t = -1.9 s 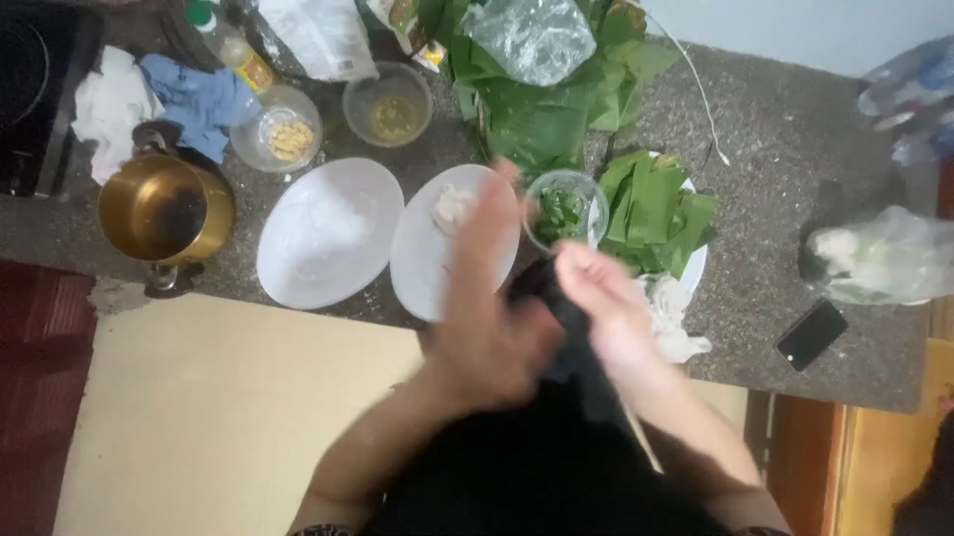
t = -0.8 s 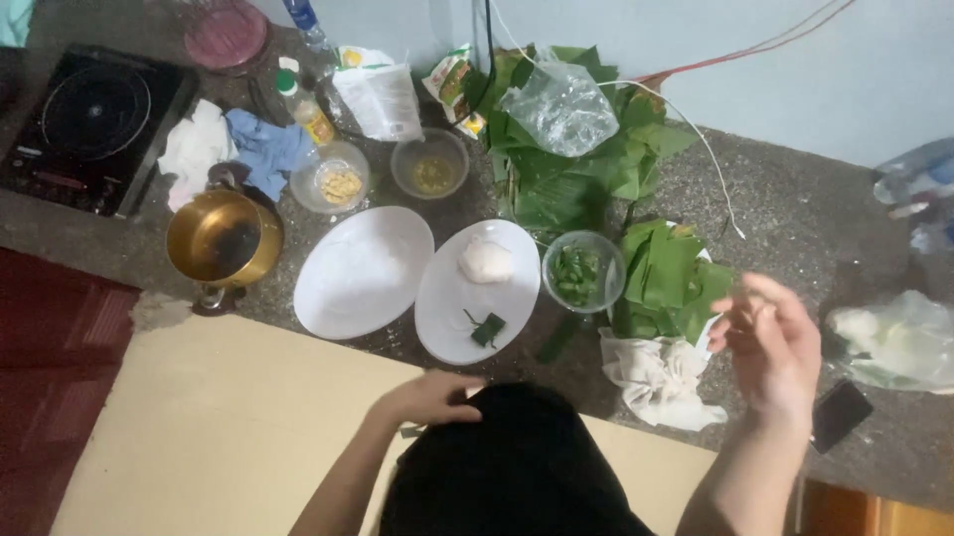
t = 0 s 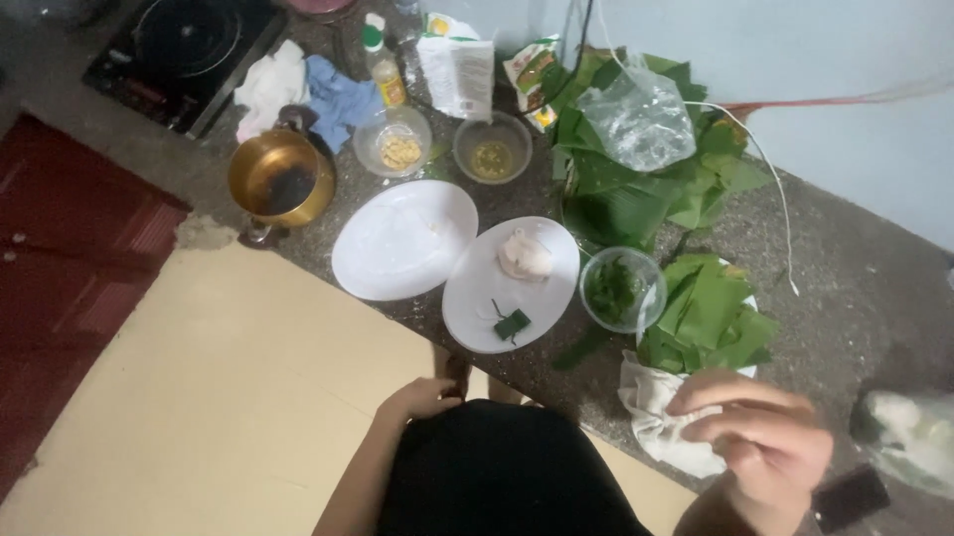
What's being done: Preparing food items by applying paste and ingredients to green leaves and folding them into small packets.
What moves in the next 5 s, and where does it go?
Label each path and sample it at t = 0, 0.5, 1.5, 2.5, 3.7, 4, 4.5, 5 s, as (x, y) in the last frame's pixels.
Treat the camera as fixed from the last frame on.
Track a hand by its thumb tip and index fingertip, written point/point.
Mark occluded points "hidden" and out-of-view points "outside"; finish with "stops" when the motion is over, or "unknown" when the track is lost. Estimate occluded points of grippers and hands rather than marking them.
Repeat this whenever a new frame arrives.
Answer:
large banana leaf piece: hidden hidden hidden hidden hidden (731, 321) (739, 294) (775, 302)
left hand: (460, 400)/(457, 389) (431, 403)/(434, 393) (518, 276)/(532, 238) (511, 273)/(508, 260) (489, 263)/(477, 264) (517, 261)/(527, 259) (685, 297)/(674, 262) (798, 294)/(818, 276)
right hand: (725, 445)/(687, 429) (713, 351)/(712, 385) (515, 341)/(533, 324) (524, 368)/(536, 352) (690, 332)/(711, 333) (700, 322)/(716, 331) (759, 325)/(753, 327) (798, 317)/(836, 302)

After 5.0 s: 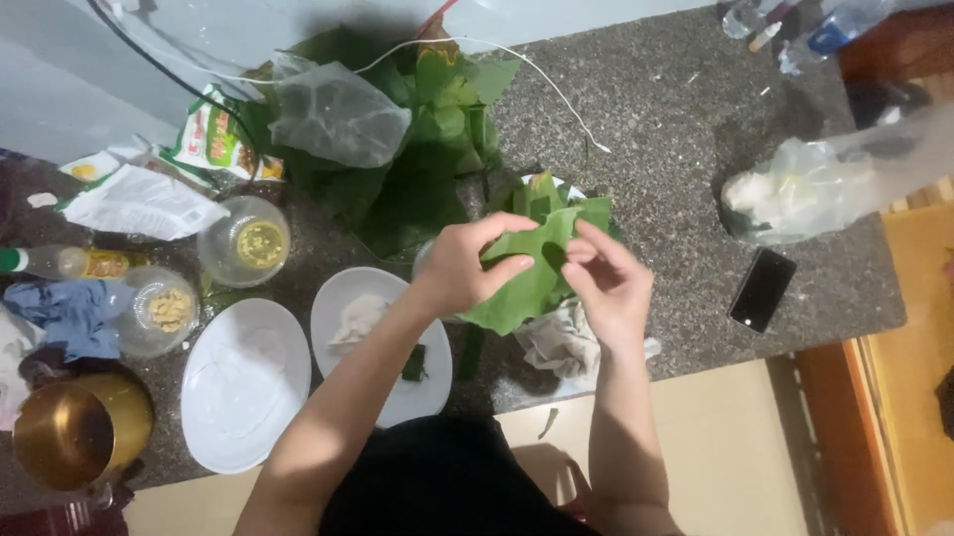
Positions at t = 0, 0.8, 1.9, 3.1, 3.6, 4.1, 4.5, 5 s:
large banana leaf piece: (522, 274) (512, 332) (489, 290) (477, 332) (487, 351) (461, 277) (501, 297) (506, 317)
banana leaf strip: hidden hidden hidden hidden hidden (725, 352) (661, 306) hidden
left hand: (527, 261)/(534, 226) (547, 248)/(539, 274) (471, 280)/(476, 279) (452, 277)/(470, 245) (475, 260)/(457, 305) (424, 218)/(415, 257) (500, 264)/(485, 260) (533, 283)/(510, 259)
right hand: (554, 266)/(574, 228) (557, 259)/(561, 261) (497, 297)/(505, 265) (494, 296)/(495, 299) (502, 298)/(508, 298) (851, 362)/(796, 360) (703, 252)/(717, 247) (527, 245)/(510, 241)

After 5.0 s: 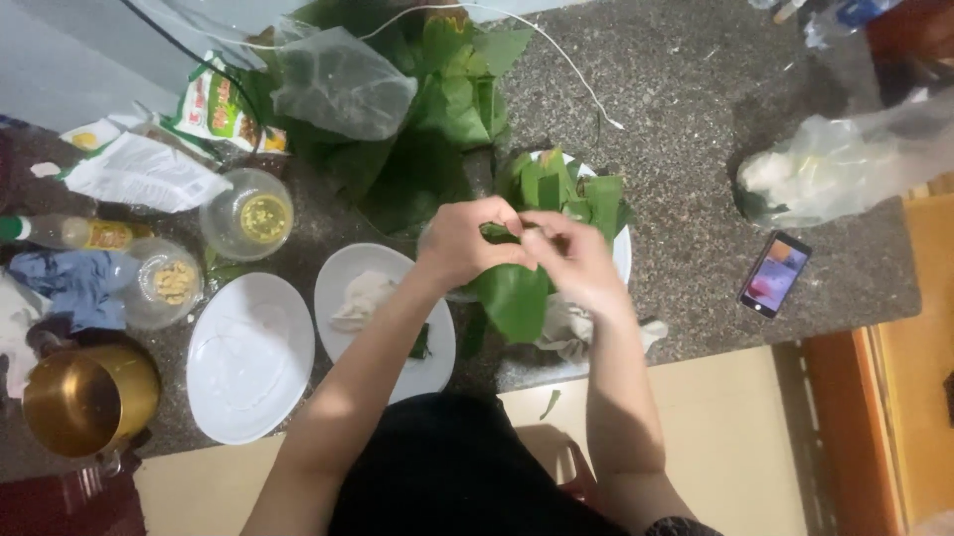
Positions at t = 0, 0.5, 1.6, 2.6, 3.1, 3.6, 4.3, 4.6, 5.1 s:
large banana leaf piece: (511, 290) (500, 267) hidden hidden hidden hidden hidden hidden hidden
banana leaf strip: hidden hidden (592, 309) (339, 384) (343, 372) (317, 370) (312, 301) (304, 312) (271, 346)
small piece of white dough: hidden hidden hidden (360, 317) (320, 327) (210, 320) (52, 422) (53, 436) (64, 441)
left hand: (540, 256)/(517, 230) (504, 216)/(505, 217) (387, 269)/(394, 266) (349, 326)/(373, 316) (317, 321)/(322, 320) (192, 310)/(211, 309) (76, 434)/(53, 404) (78, 448)/(46, 414) (88, 444)/(44, 427)
right hand: (535, 215)/(517, 212) (519, 223)/(522, 236) (667, 293)/(640, 280) (338, 391)/(336, 388) (334, 379)/(331, 346) (301, 380)/(310, 373) (323, 280)/(325, 306) (324, 290)/(320, 316) (290, 322)/(276, 340)

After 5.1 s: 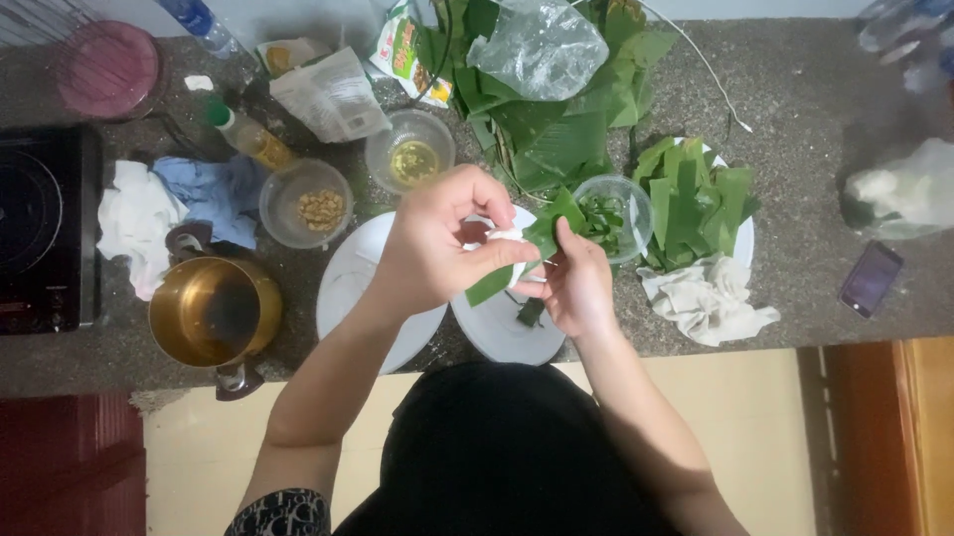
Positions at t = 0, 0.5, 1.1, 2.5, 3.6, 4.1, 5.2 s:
banana leaf strip: (532, 243) (547, 255) (550, 249) (558, 265) (550, 285) (546, 287) (542, 275)
small piece of white dough: (511, 243) (536, 278) (522, 262) (518, 275) (519, 295) (510, 292) (521, 272)
left hand: (530, 249)/(502, 225) (544, 279)/(531, 268) (532, 275)/(530, 246) (524, 269)/(530, 272) (520, 291)/(508, 297) (509, 299)/(506, 281) (512, 299)/(514, 265)
right hand: (563, 219)/(534, 239) (581, 238)/(547, 254) (555, 252)/(543, 243) (530, 271)/(536, 253) (568, 258)/(537, 260) (527, 288)/(541, 252) (521, 276)/(543, 249)

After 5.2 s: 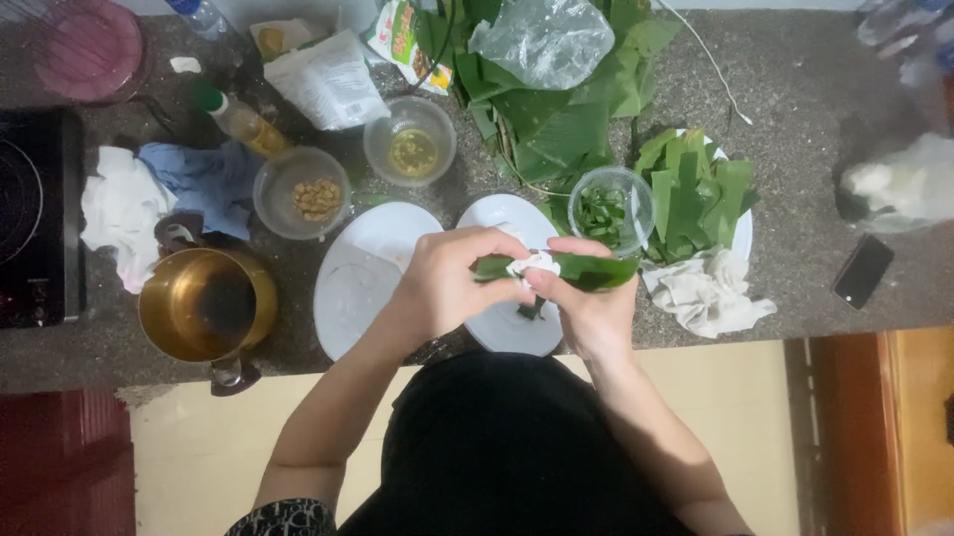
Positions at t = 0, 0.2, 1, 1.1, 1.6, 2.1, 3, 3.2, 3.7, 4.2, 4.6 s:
banana leaf strip: (555, 270) (553, 265) (567, 273) (566, 272) (565, 278) (563, 276) (592, 266) (610, 270) (639, 293) (622, 287) (609, 279)
small piece of white dough: (534, 266) (530, 261) (539, 270) (541, 269) (535, 276) (537, 279) (579, 265) (598, 269) (625, 291) (609, 285) (589, 275)
left hand: (526, 294)/(529, 260) (523, 266)/(524, 243) (517, 270)/(532, 261) (523, 275)/(535, 263) (528, 281)/(532, 268) (526, 281)/(534, 266) (476, 232)/(485, 203) (478, 248)/(476, 226) (449, 261)/(444, 240) (477, 239)/(473, 233) (535, 267)/(550, 261)
right hand: (532, 270)/(554, 242) (549, 253)/(548, 235) (566, 257)/(559, 239) (570, 258)/(561, 241) (543, 273)/(562, 239) (538, 275)/(555, 243) (630, 246)/(600, 238) (659, 256)/(620, 247) (689, 280)/(650, 267) (673, 278)/(631, 265) (650, 267)/(609, 256)

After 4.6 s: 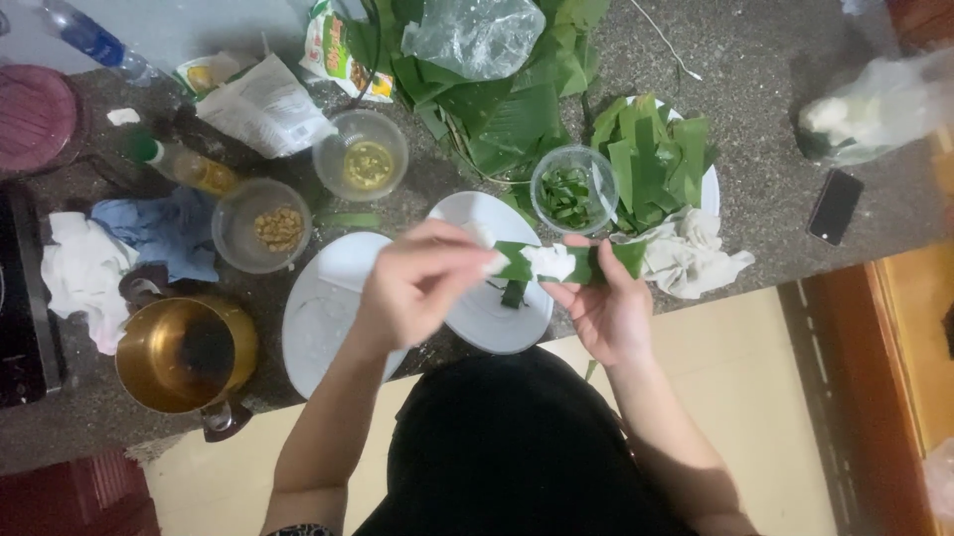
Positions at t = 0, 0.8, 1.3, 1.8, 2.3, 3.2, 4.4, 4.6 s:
banana leaf strip: (569, 262) (549, 274) (561, 271) (541, 264) (538, 273) (544, 195) (554, 152) (568, 149)
small piece of white dough: (550, 262) (527, 276) (538, 268) (521, 260) (513, 274) (511, 192) (515, 142) (543, 133)
left hand: (483, 265)/(496, 257) (514, 291)/(521, 290) (512, 295)/(518, 261) (501, 298)/(524, 280) (490, 269)/(498, 266) (487, 232)/(481, 216) (467, 189)/(467, 193) (407, 218)/(409, 211)
right hand: (607, 244)/(567, 239) (561, 264)/(539, 251) (545, 270)/(551, 245) (518, 264)/(530, 247) (511, 275)/(508, 254) (521, 189)/(535, 166) (515, 157)/(512, 135) (513, 135)/(522, 108)

